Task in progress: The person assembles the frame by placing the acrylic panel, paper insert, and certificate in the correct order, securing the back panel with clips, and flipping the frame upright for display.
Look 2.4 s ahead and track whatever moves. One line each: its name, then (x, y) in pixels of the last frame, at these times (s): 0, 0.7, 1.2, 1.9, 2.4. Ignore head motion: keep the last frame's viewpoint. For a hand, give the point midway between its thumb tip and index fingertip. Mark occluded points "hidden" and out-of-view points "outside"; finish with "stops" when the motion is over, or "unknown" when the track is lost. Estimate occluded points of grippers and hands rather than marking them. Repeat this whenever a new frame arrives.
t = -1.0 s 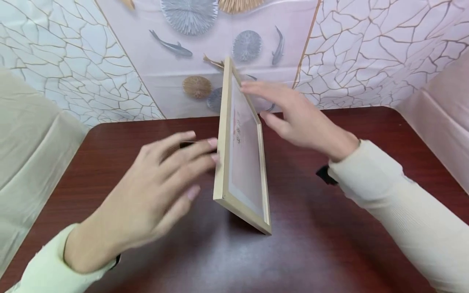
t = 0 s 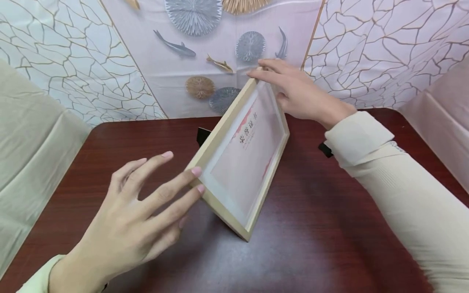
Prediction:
wooden certificate frame: (244, 150) (245, 146) (252, 142) (252, 135) (252, 133)
left hand: (198, 198) (180, 150) (184, 139) (187, 134) (187, 132)
right hand: (270, 83) (312, 109) (326, 122) (326, 116) (325, 112)

